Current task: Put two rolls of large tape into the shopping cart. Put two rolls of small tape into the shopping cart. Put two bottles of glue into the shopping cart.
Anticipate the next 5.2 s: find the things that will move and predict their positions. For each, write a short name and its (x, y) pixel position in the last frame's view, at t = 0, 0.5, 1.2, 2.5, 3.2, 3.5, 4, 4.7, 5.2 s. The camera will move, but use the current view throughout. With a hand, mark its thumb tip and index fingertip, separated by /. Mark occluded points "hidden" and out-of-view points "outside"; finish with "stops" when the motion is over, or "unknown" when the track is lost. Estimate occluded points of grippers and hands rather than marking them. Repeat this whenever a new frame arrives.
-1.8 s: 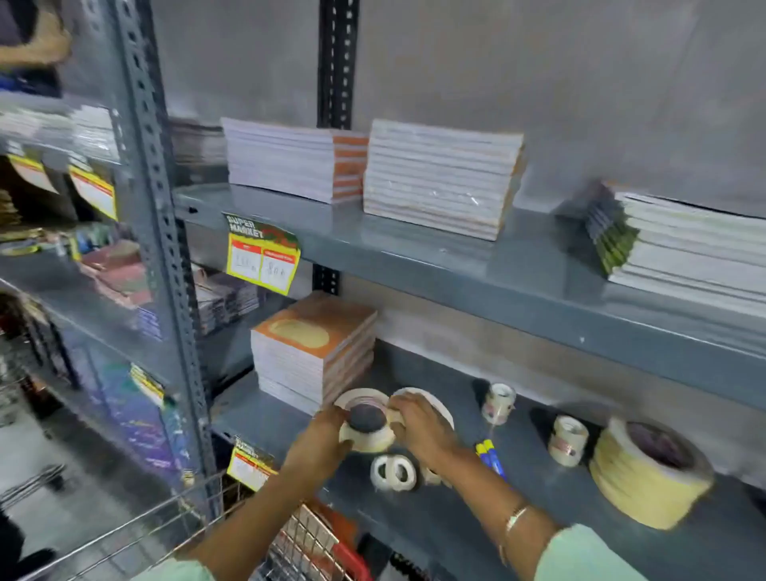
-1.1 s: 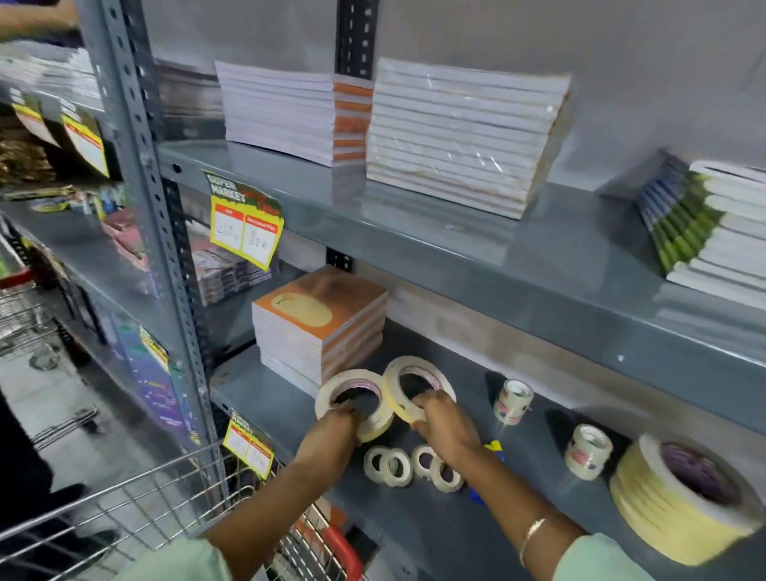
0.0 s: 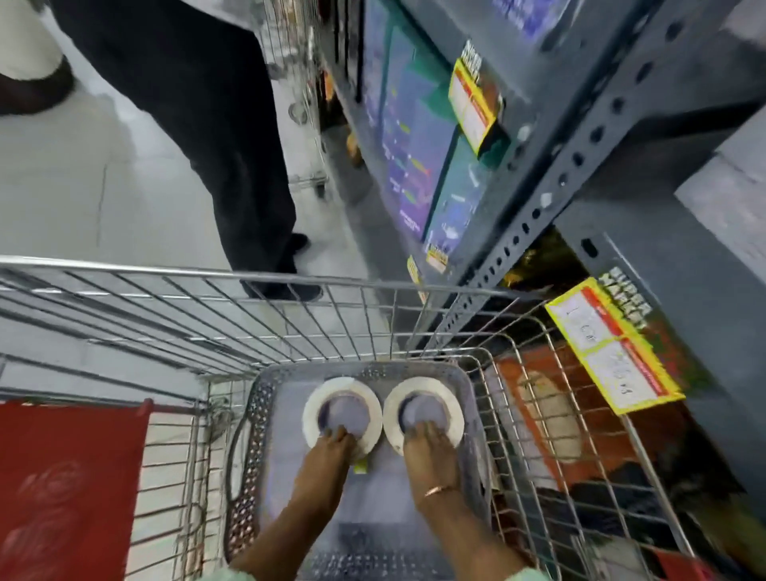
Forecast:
left hand: (344, 494)/(357, 471) (382, 447)/(375, 398) outside outside (380, 471)/(386, 430) (381, 503)/(386, 471) (412, 548)/(404, 477) outside outside
right hand: (418, 461)/(418, 482) (421, 467)/(428, 444) outside outside (461, 436)/(462, 392) (427, 513)/(430, 482) (403, 567)/(420, 524) outside outside

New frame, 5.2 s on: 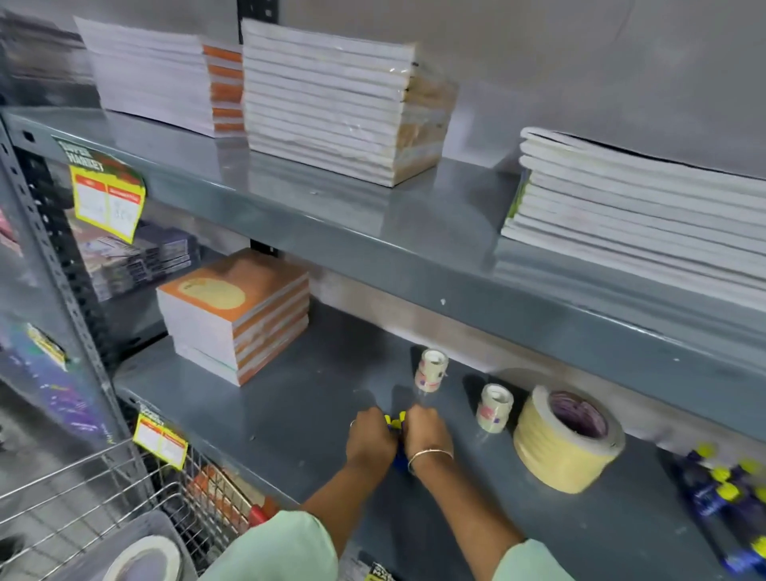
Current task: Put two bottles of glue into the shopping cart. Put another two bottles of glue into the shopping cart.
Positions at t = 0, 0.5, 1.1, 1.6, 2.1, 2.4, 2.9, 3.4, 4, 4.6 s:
blue glue stick with yellow cap: (391, 428) (360, 425) outside outside outside hidden hidden hidden hidden hidden
blue glue stick with yellow cap: (402, 431) (379, 431) (40, 521) outside outside outside stops
blue glue stick with yellow cap: (416, 425) (416, 425) (416, 425) hidden hidden hidden hidden (386, 418) (157, 412) outside
blue glue stick with yellow cap: hidden hidden (401, 416) (401, 416) (401, 416) (401, 416) (401, 416) (412, 426) (195, 397) outside
left hand: (387, 431)/(387, 435) (358, 419)/(347, 427) (36, 543)/(12, 563) outside outside outside (272, 389)/(275, 399) (383, 422)/(378, 422) (162, 424)/(149, 439) outside
right hand: (419, 424)/(416, 426) (384, 421)/(396, 418) (90, 523)/(82, 517) outside outside outside (318, 382)/(312, 382) (409, 420)/(426, 415) (196, 395)/(200, 392) outside

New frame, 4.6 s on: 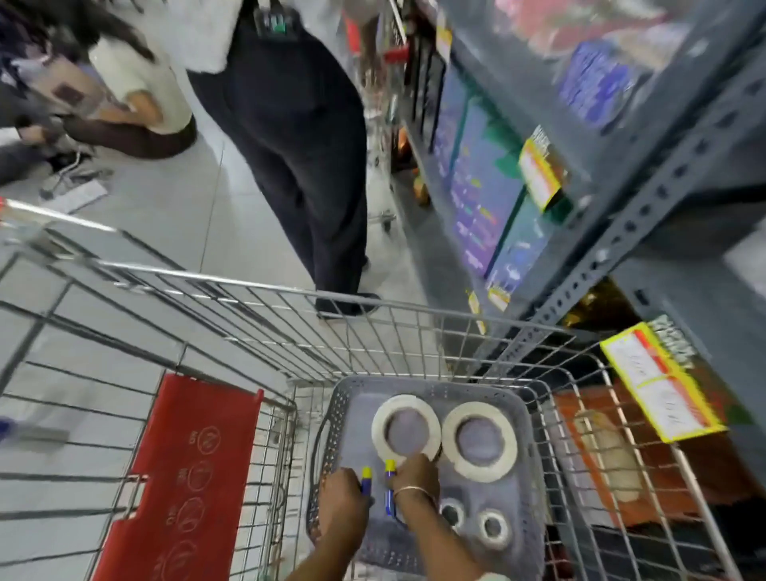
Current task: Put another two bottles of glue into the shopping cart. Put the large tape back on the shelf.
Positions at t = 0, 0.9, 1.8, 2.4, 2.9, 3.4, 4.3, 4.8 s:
large masking tape roll: (406, 429) (406, 429) (397, 390) outside hidden hidden hidden hidden
large masking tape roll: (479, 441) (479, 441) (508, 388) outside hidden hidden hidden hidden
blue glue stick with yellow cap: (365, 484) (362, 490) (356, 513) stops
left hand: (370, 490)/(356, 502) (364, 487)/(367, 488) (381, 479)/(398, 459) outside unknown
right hand: (395, 465)/(403, 469) (410, 482)/(404, 475) (492, 467)/(485, 446) outside unknown

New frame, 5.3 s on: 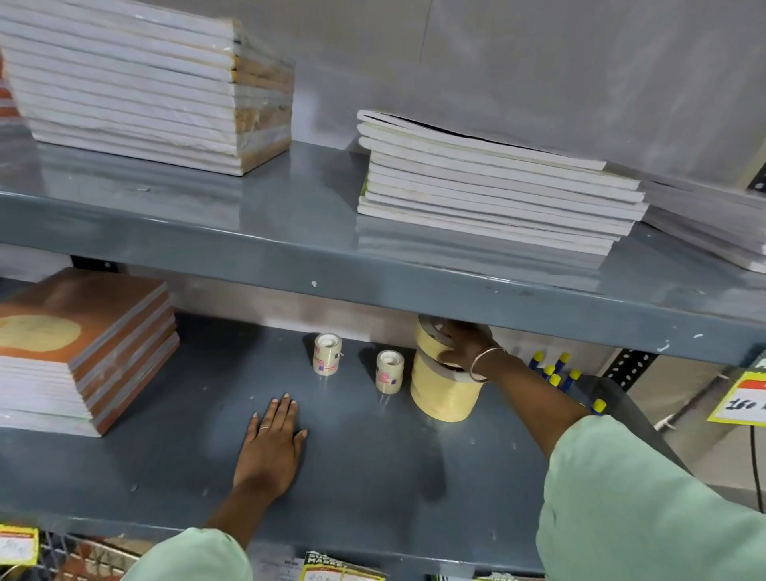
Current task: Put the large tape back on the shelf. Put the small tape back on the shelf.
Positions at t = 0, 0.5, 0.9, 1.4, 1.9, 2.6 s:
left hand: (302, 429)/(291, 398) (303, 429)/(291, 395) (289, 417)/(275, 393) outside outside outside
right hand: (439, 358)/(439, 326) (440, 369)/(445, 345) (383, 332)/(398, 298) outside outside outside

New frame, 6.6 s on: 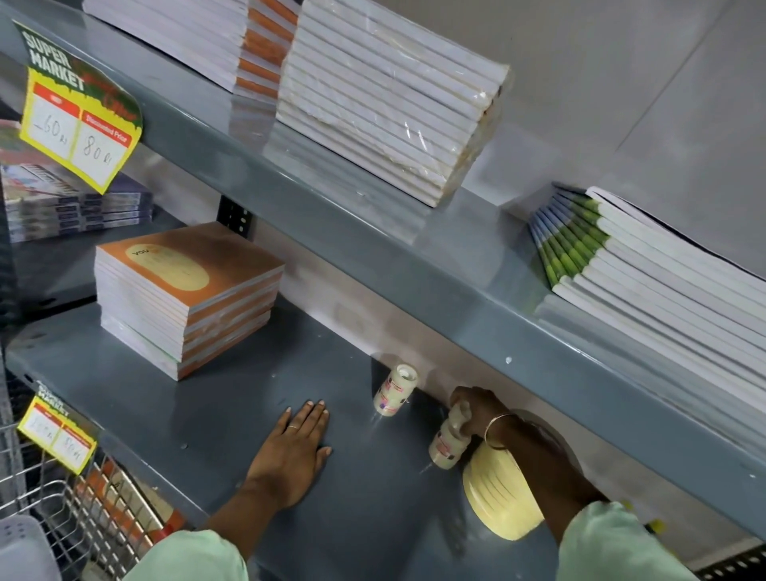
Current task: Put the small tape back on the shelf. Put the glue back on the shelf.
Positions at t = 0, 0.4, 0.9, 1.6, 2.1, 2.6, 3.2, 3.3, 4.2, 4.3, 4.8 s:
blue glue stick with yellow cap: outside outside outside outside outside outside outside outside (194, 402) (326, 412) outside
blue glue stick with yellow cap: outside outside outside outside outside outside outside outside (263, 391) (375, 413) outside
left hand: (329, 454)/(322, 436) (327, 454)/(319, 434) (329, 440)/(319, 437) (330, 446)/(322, 411) outside outside outside outside (205, 420)/(208, 409) (325, 427)/(328, 414) outside
right hand: (451, 419)/(442, 386) (448, 428)/(438, 395) (450, 435)/(444, 400) (427, 421)/(429, 375) (84, 379)/(77, 357) outside outside outside (272, 398)/(272, 391) (371, 414)/(368, 413) outside

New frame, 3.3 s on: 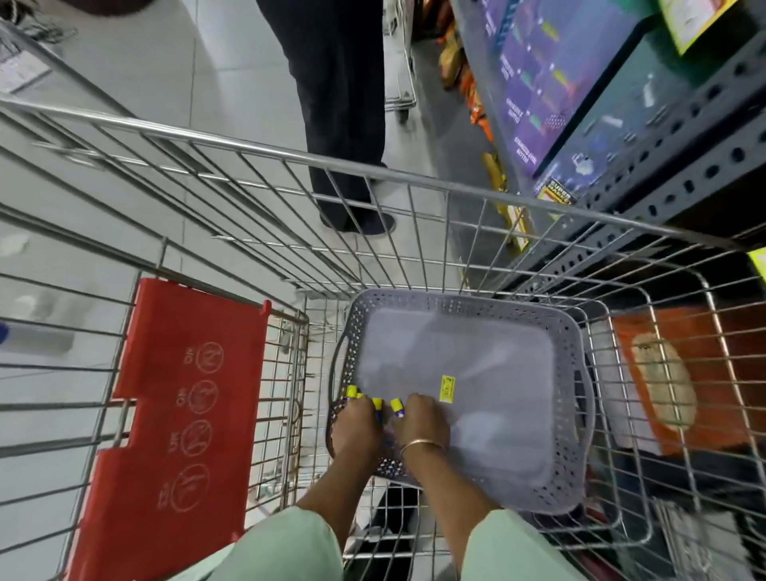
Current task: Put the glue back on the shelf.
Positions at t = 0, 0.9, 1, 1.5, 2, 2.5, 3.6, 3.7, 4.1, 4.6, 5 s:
blue glue stick with yellow cap: (360, 399) (360, 399) (360, 399) (360, 399) (360, 399) (360, 399) (360, 399) (360, 399) (360, 399) (365, 399) (428, 378)
blue glue stick with yellow cap: (377, 411) (377, 411) (377, 411) (377, 411) (377, 411) (377, 411) (377, 411) (377, 411) (377, 411) (375, 403) (475, 376)

